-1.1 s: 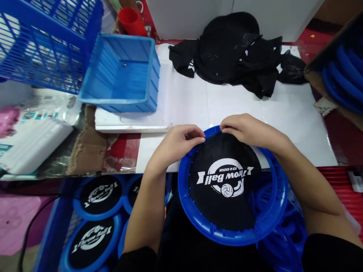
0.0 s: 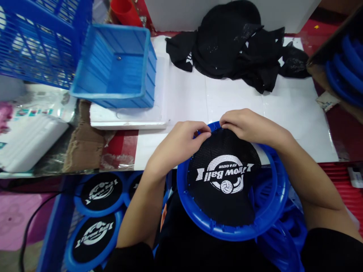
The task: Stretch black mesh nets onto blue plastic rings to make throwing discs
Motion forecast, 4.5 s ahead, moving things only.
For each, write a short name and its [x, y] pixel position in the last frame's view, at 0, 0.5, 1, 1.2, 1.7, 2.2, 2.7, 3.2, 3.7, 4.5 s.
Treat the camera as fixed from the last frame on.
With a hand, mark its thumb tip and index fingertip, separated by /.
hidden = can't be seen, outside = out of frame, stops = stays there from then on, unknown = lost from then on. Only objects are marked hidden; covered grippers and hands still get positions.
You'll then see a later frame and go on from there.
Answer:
blue plastic ring: [232, 181] [232, 181] [231, 180] [232, 180] [232, 180] [232, 181] [232, 181] [232, 181] [230, 175] [236, 166]
black mesh net with white logo: [223, 175] [223, 175] [223, 175] [223, 175] [223, 175] [223, 175] [223, 175] [222, 175] [227, 173] [235, 166]
left hand: [209, 133]/[212, 137] [211, 130]/[213, 134] [210, 130]/[213, 132] [209, 129]/[213, 131] [210, 130]/[215, 133] [220, 130]/[221, 134] [219, 132]/[221, 133] [217, 132]/[218, 131] [203, 133]/[204, 133] [219, 139]/[208, 132]
right hand: [223, 125]/[222, 132] [223, 125]/[221, 131] [224, 126]/[221, 131] [224, 126]/[221, 131] [223, 125]/[221, 131] [225, 125]/[222, 131] [226, 127]/[222, 132] [243, 132]/[234, 132] [241, 152]/[241, 144] [235, 135]/[235, 130]

